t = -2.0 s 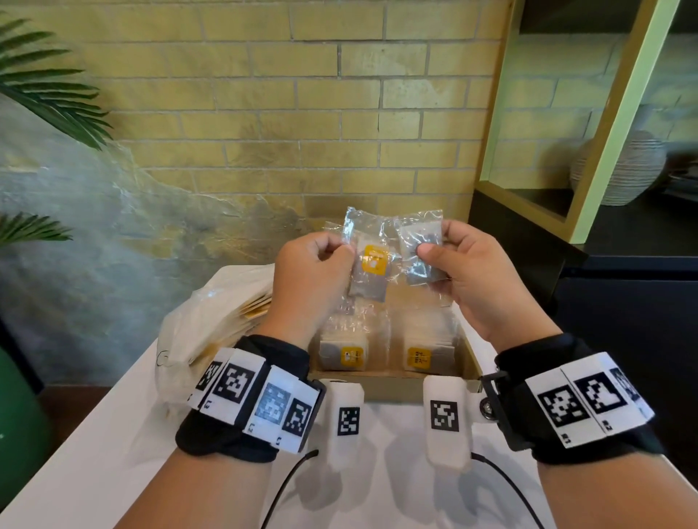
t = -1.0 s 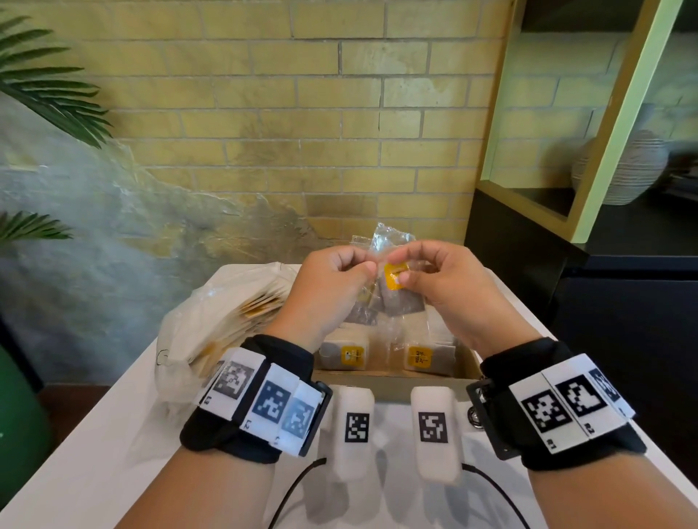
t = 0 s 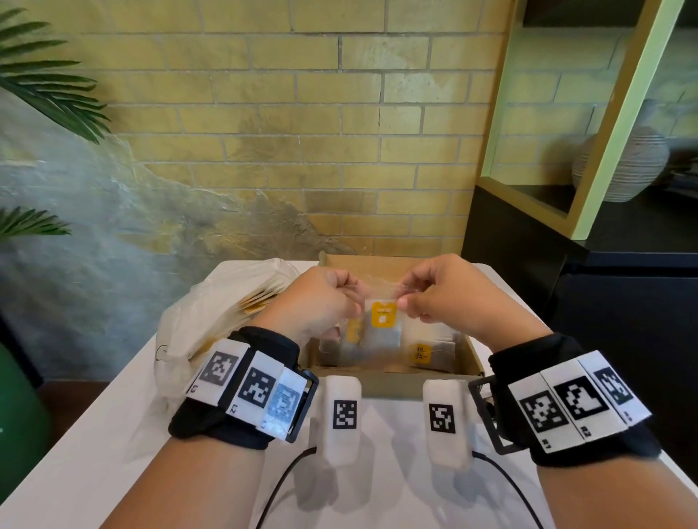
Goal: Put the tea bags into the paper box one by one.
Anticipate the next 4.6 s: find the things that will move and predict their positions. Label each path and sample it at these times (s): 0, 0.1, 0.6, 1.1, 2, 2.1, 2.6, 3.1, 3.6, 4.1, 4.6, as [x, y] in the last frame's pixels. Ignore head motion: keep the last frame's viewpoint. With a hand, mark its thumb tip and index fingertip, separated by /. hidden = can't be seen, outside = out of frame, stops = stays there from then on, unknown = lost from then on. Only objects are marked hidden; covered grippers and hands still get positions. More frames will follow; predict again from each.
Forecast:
wrapped tea bag with yellow tag: [354, 327] [356, 340] [368, 341] [362, 339] [355, 343] [355, 343] [350, 301] [355, 302] [351, 290] [352, 272] [364, 313]
wrapped tea bag with yellow tag: [383, 322] [390, 345] [398, 342] [383, 347] [403, 349] [404, 349] [407, 329] [412, 343] [416, 349] [424, 346] [423, 354]
left hand: [357, 309]/[371, 296] [358, 324]/[372, 309] [352, 335]/[366, 332] [332, 343]/[362, 337] [351, 353]/[351, 339] [352, 354]/[352, 341] [350, 296]/[351, 296] [352, 294]/[363, 299] [346, 282]/[349, 289] [344, 265]/[354, 268] [361, 305]/[372, 311]
right hand: [394, 301]/[390, 300] [398, 324]/[395, 320] [402, 332]/[405, 332] [400, 344]/[391, 325] [415, 352]/[413, 352] [414, 349]/[413, 352] [409, 318]/[415, 312] [412, 347]/[399, 323] [426, 352]/[420, 337] [430, 330]/[422, 330] [437, 343]/[428, 343]

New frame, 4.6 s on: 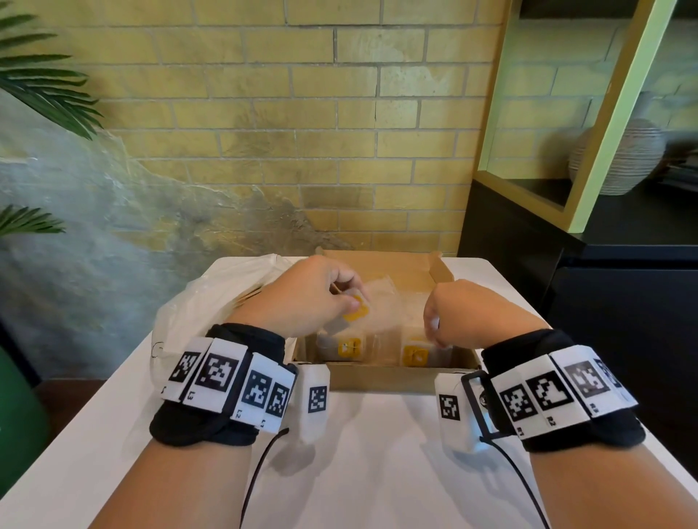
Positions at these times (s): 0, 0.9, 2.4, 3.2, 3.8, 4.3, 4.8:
wrapped tea bag with yellow tag: [361, 308] [350, 338] [344, 342] stops
left hand: [358, 300]/[370, 306] [346, 339]/[356, 330] [323, 332]/[333, 328] [363, 348]/[357, 351] [318, 295]/[320, 309] [278, 305]/[261, 300] [280, 311]/[276, 306]
right hand: [434, 337]/[425, 337] [433, 330]/[426, 331] [440, 329]/[428, 329] [418, 355]/[416, 353] [411, 330]/[407, 336] [394, 310]/[381, 308] [398, 292]/[384, 290]

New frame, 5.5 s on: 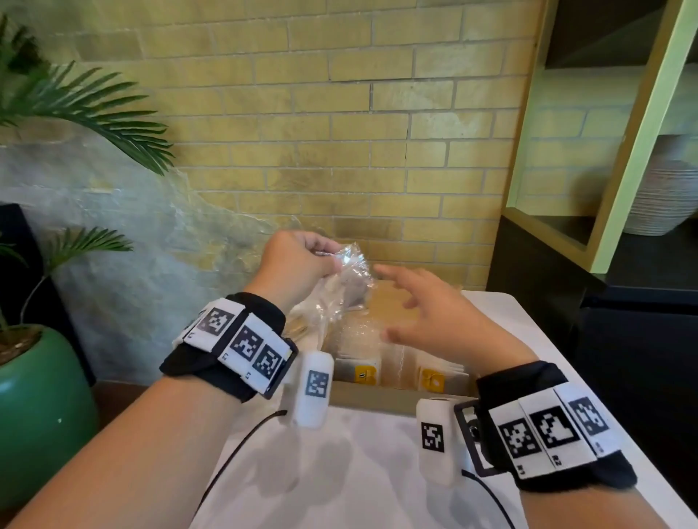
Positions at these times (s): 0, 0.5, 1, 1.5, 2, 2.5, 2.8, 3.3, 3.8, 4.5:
small stack of wrapped tea bags: [347, 281] [411, 252] [434, 243] [458, 241] [444, 245] [452, 254] [454, 263] [431, 273] [433, 266] [427, 269]
left hand: [341, 261]/[344, 251] [370, 221]/[391, 234] [410, 264]/[402, 242] [416, 233]/[419, 238] [423, 236]/[418, 246] [441, 244]/[450, 238] [428, 265]/[447, 265] [408, 274]/[420, 291] [307, 303]/[300, 308] [297, 330]/[285, 336]
right hand: [377, 328]/[370, 259] [411, 257]/[400, 248] [426, 245]/[424, 240] [480, 227]/[469, 236] [448, 263]/[463, 238] [450, 266]/[458, 262] [444, 260]/[461, 261] [426, 275]/[422, 253] [427, 263]/[427, 238] [420, 264]/[423, 244]

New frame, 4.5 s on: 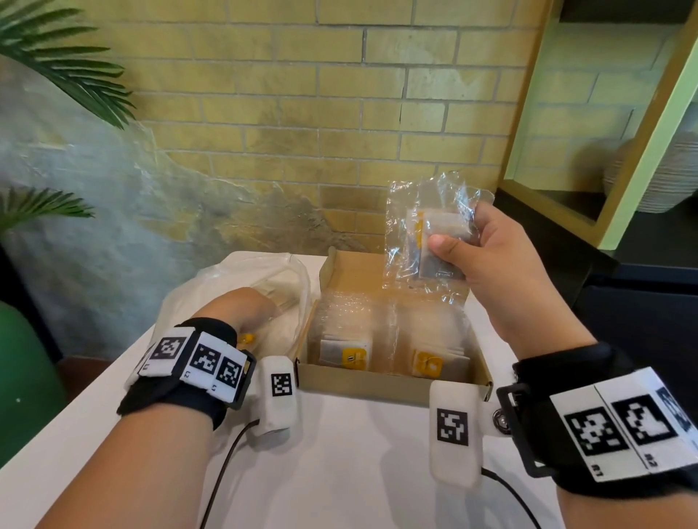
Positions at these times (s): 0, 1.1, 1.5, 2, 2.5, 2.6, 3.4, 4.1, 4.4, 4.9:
small stack of wrapped tea bags: [434, 238] [422, 239] [416, 253] [416, 319] [450, 299] [442, 302] [407, 315] [400, 350] [402, 345] [415, 348]
wrapped tea bag with yellow tag: hidden [350, 249] [379, 252] [386, 318] [384, 321] [390, 317] [378, 313] [377, 342] [379, 339] [372, 342]
left hand: [277, 308]/[264, 314] [340, 243]/[338, 197] [368, 237]/[372, 221] [377, 314]/[374, 300] [373, 304]/[370, 297] [377, 300]/[375, 296] [374, 287]/[366, 286] [358, 342]/[373, 321] [361, 327]/[370, 318] [361, 329]/[367, 324]
right hand: [425, 232]/[431, 207] [415, 240]/[414, 211] [407, 249]/[416, 222] [396, 313]/[401, 319] [438, 283]/[456, 293] [430, 281]/[446, 299] [406, 289]/[402, 277] [414, 342]/[412, 335] [420, 330]/[422, 329] [423, 339]/[426, 339]

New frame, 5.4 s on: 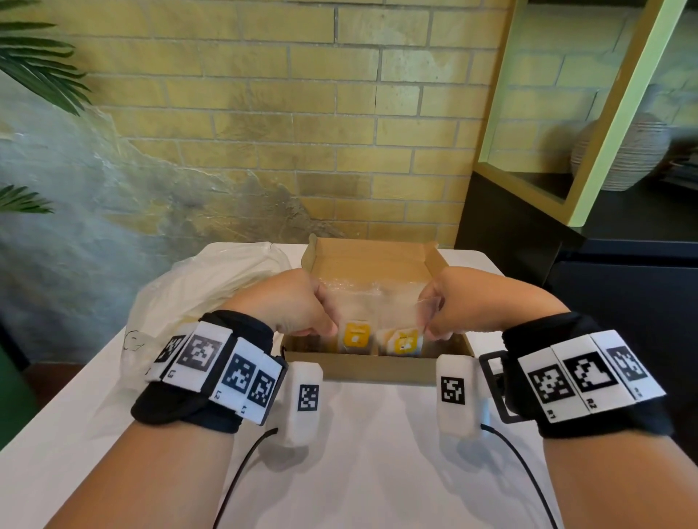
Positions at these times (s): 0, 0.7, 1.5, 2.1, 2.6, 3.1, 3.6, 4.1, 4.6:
small stack of wrapped tea bags: [402, 335] [420, 340] [419, 339] [420, 342] [419, 343] [420, 343] [408, 347] stops
wrapped tea bag with yellow tag: [356, 330] [339, 340] [334, 340] [337, 340] [334, 339] [335, 340] [340, 350] hidden hidden
left hand: [337, 331]/[341, 326] [353, 325]/[358, 328] [327, 333]/[339, 332] [321, 343]/[333, 340] [314, 332]/[328, 329] [313, 328]/[326, 322] [368, 337]/[364, 343] [362, 344]/[320, 349] [360, 343]/[311, 344]
right hand: [427, 332]/[420, 336] [407, 326]/[401, 329] [426, 324]/[419, 327] [427, 328]/[415, 325] [434, 335]/[424, 335] [438, 336]/[426, 333] [406, 337]/[392, 345] [421, 345]/[418, 351] [426, 349]/[422, 351]

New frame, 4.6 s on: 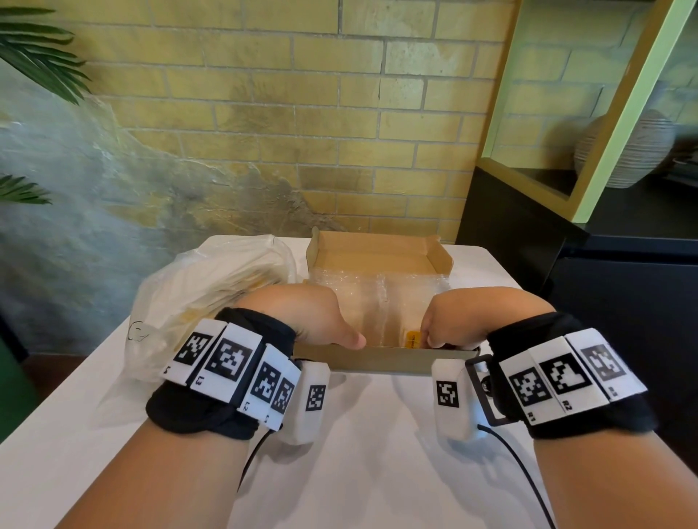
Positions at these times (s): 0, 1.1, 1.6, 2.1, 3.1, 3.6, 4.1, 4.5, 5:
bunch of clear-wrapped tea bags: hidden hidden hidden hidden [244, 256] [377, 244] [429, 197] [411, 201] [373, 203]
left hand: [364, 336]/[315, 336] [323, 267]/[313, 285] [267, 296]/[253, 295] [271, 277]/[255, 279] [229, 208]/[245, 211] [363, 191]/[365, 178] [407, 212]/[391, 182] [404, 239]/[402, 211] [384, 237]/[401, 210]
right hand: [430, 342]/[425, 345] [419, 293]/[408, 304] [408, 272]/[390, 281] [407, 271]/[387, 280] [395, 273]/[374, 279] [376, 249]/[374, 165] [410, 208]/[405, 184] [414, 191]/[403, 185] [363, 199]/[373, 193]

